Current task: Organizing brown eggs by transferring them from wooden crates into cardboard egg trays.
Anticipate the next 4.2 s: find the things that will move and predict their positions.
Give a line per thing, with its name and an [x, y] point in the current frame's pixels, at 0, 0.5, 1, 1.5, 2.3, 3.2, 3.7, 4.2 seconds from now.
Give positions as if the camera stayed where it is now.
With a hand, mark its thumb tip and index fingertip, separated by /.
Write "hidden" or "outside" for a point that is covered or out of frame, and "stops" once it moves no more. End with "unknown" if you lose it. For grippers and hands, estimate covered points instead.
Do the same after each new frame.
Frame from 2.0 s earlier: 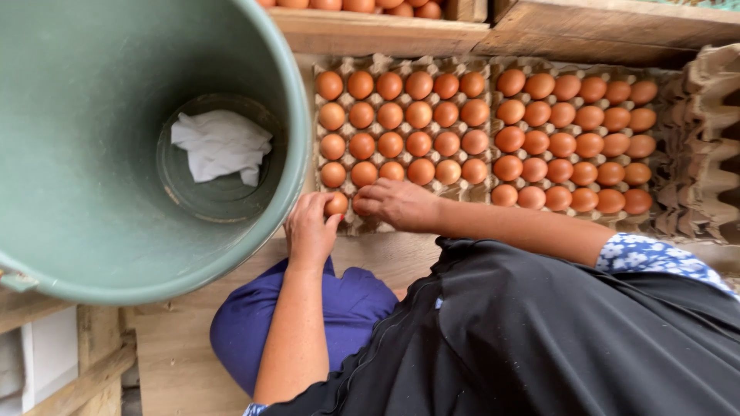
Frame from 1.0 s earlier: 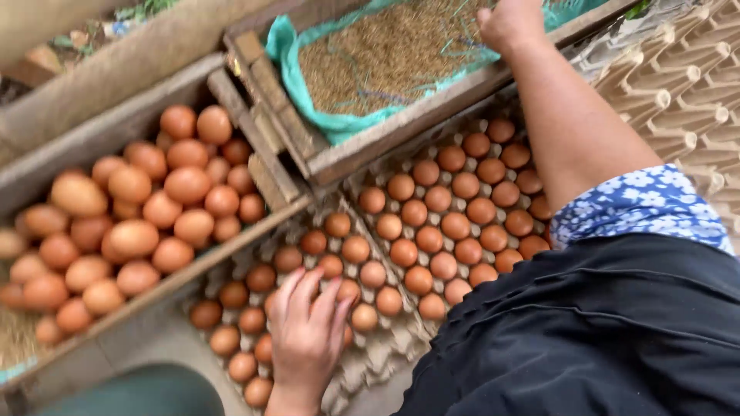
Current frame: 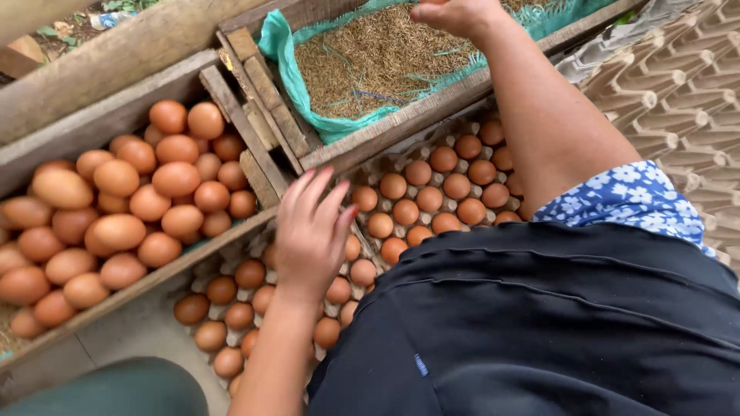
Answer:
pinkish brown egg: [439, 120] [337, 295] outside [308, 409] [311, 390] stops
brown egg: hidden hidden hidden hidden hidden [160, 276] [351, 359] hidden
left hand: [350, 206]/[344, 184] outside outside [236, 413]/[230, 403] outside outside outside outside
right hand: [416, 17]/[429, 9] [349, 269]/[332, 246] outside/[295, 410] outside [192, 317]/[167, 312] [152, 314]/[129, 281] [343, 380]/[322, 357] [332, 396]/[327, 388]

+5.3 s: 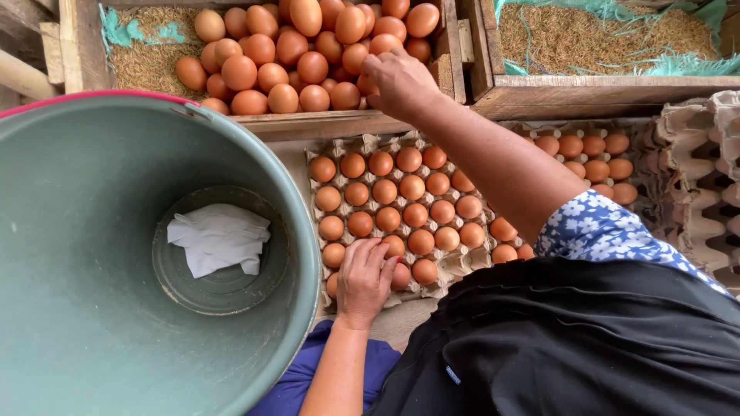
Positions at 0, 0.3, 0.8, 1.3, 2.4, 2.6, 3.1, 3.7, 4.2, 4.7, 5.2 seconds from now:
brown egg: [370, 82] [429, 132] [459, 271] stops
brown egg: hidden hidden hidden hidden [466, 167] [494, 245] [487, 266] [500, 267] [495, 267] [497, 265] [500, 272]
left hand: [396, 255]/[387, 244] [390, 248]/[383, 239] [422, 273]/[412, 262] [422, 271]/[414, 260] [397, 254]/[387, 244] [406, 262]/[397, 251] [368, 272]/[358, 266] [323, 249]/[317, 253] [318, 244]/[320, 245] [305, 246]/[310, 246] [301, 249]/[304, 250]
right hand: [372, 96]/[374, 75] [430, 140]/[418, 128] [468, 282]/[453, 271] [467, 244]/[462, 235] [462, 182]/[453, 152] [486, 259]/[480, 230] [477, 274]/[474, 260] [492, 271]/[494, 254] [489, 271]/[491, 255] [490, 273]/[492, 258] [498, 240]/[495, 220]

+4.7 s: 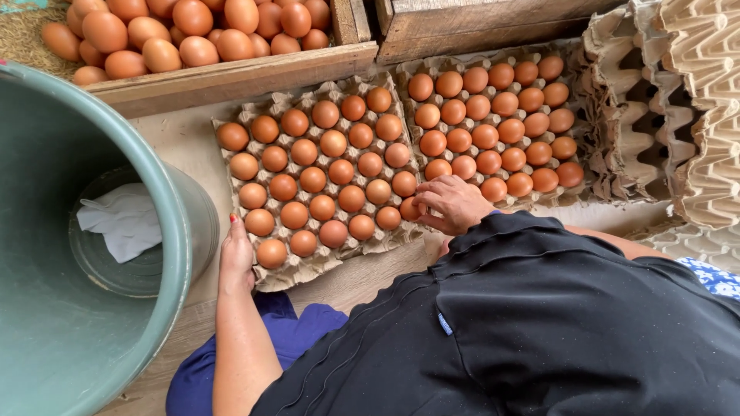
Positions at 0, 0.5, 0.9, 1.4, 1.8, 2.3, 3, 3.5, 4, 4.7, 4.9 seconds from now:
brown egg: [303, 243] [303, 243] [303, 243] [303, 243] [303, 243] [303, 243] [303, 243] [301, 262] [326, 274] [456, 228] [485, 209]
pinkish brown egg: [333, 233] [333, 233] [333, 233] [333, 233] [333, 233] [333, 233] [333, 233] [331, 251] [353, 265] [476, 221] [504, 204]
brown egg: [362, 228] [362, 228] [362, 228] [362, 228] [362, 228] [362, 228] [362, 228] [358, 243] [381, 256] [504, 213] [532, 199]
brown egg: [388, 218] [388, 218] [388, 218] [388, 218] [388, 218] [388, 218] [388, 218] [386, 235] [412, 249] [531, 207] [557, 196]
brown egg: [412, 208] [413, 214] [413, 214] [413, 214] [413, 214] [413, 214] [413, 214] [418, 225] [454, 236] [584, 191] [609, 181]
cardboard tray of eggs: [324, 174] [320, 180] [320, 179] [321, 179] [321, 179] [323, 182] [321, 189] [323, 190] [349, 196] [467, 148] [500, 133]
left hand: [232, 218]/[244, 218] [225, 220]/[235, 222] [228, 219]/[238, 222] [231, 207]/[245, 215] [237, 205]/[249, 213] [230, 201]/[244, 202] [239, 203]/[244, 204] [244, 204]/[247, 207] [258, 220]/[260, 215] [382, 177]/[376, 167] [420, 156]/[411, 148]
right hand: [417, 219]/[418, 204] [419, 184]/[416, 163] [392, 159]/[412, 139] [383, 164]/[409, 154] [377, 163]/[402, 156] [370, 155]/[392, 155] [366, 160]/[383, 156] [376, 176]/[390, 159] [424, 182]/[422, 155] [555, 136]/[545, 115] [590, 120]/[577, 105]

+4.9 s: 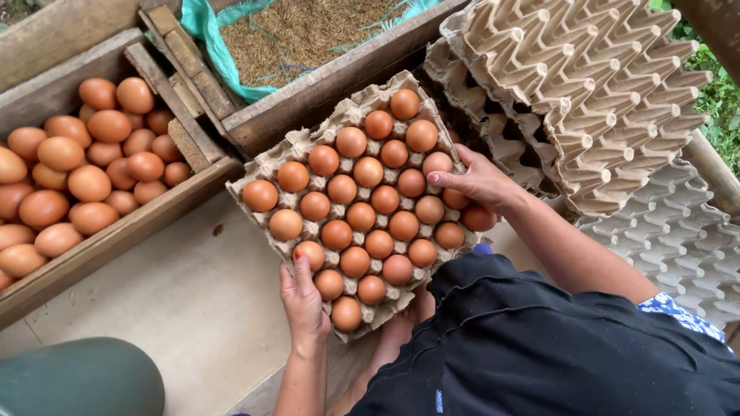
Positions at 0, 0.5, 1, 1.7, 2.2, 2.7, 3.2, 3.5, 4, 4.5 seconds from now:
brown egg: [371, 290] [386, 267] stops
pinkish brown egg: [397, 269] [412, 249] stops
brown egg: [422, 253] [435, 233] [432, 230] [432, 228] [432, 236] stops
brown egg: [450, 236] [461, 219] [457, 214] [457, 211] [457, 222] stops
brown egg: [479, 217] [487, 205] hidden hidden hidden [479, 206] stops
cardboard tray of eggs: [365, 205] [382, 186] [372, 188] [370, 189] [372, 197] [375, 198] [375, 197] [375, 200] [374, 201] [374, 195]
left hand: [297, 257]/[295, 245] [318, 220]/[314, 212] [313, 219]/[313, 212] [311, 216]/[314, 211] [313, 220]/[315, 215] [308, 223]/[313, 218] [314, 219]/[316, 216] stops
right hand: [430, 175]/[428, 150] [429, 157]/[447, 139] [420, 160]/[449, 132] [429, 145]/[462, 117] [425, 185]/[437, 144] [419, 137]/[447, 109] [416, 133]/[443, 122] [417, 143]/[444, 120] [445, 136]/[443, 120] [449, 134]/[446, 114]

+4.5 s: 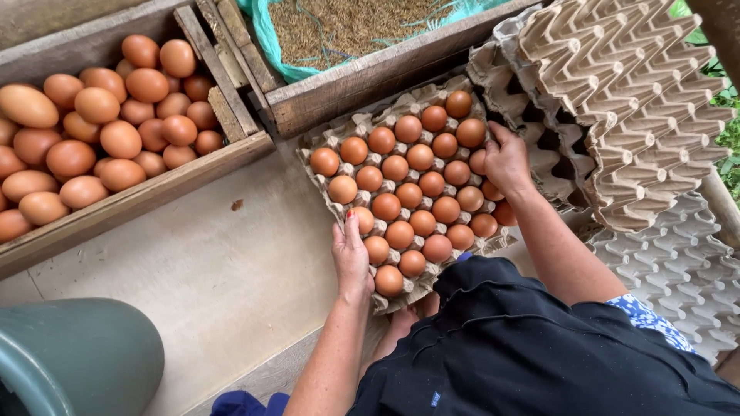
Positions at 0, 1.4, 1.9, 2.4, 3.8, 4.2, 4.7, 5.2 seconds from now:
brown egg: [413, 263] [422, 246] [418, 249] [419, 251] [419, 251] hidden hidden hidden
pinkish brown egg: [437, 248] [449, 232] [445, 235] [447, 235] [447, 235] hidden hidden hidden
brown egg: [460, 237] [472, 219] [470, 223] [474, 230] stops
brown egg: [483, 225] [497, 208] [495, 212] [497, 220] stops
brown egg: [505, 214] hidden hidden hidden [523, 207] stops
cardboard tray of eggs: [409, 192] [419, 173] [418, 179] [419, 179] [433, 177] stops
empty cardboard egg tray: [627, 98] [627, 98] [627, 98] [627, 98] [627, 98] [646, 85] [643, 79] [674, 84]
left hand: [353, 212]/[350, 208] [359, 191]/[354, 184] [358, 190]/[354, 186] [340, 201]/[347, 197] [318, 255]/[312, 239] [533, 70]/[524, 36] [537, 36]/[557, 16] [559, 35]/[576, 9]
right hand: [490, 141]/[489, 121] [507, 122]/[505, 100] [489, 121]/[492, 108] [472, 135]/[502, 111] [568, 142]/[585, 109] [683, 144]/[693, 135] [651, 141]/[660, 129] [695, 128]/[710, 122]

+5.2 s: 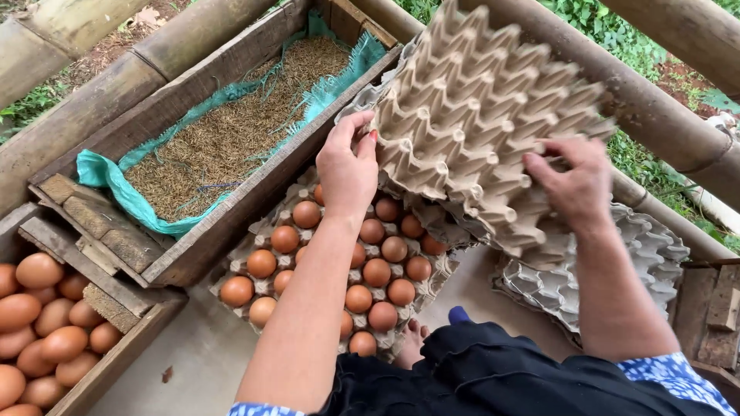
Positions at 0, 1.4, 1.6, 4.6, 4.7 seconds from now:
empty cardboard egg tray: [488, 133] outside outside stops
left hand: [372, 136]/[372, 115] outside outside outside outside
right hand: [524, 158]/[533, 148] outside outside/[237, 415] unknown

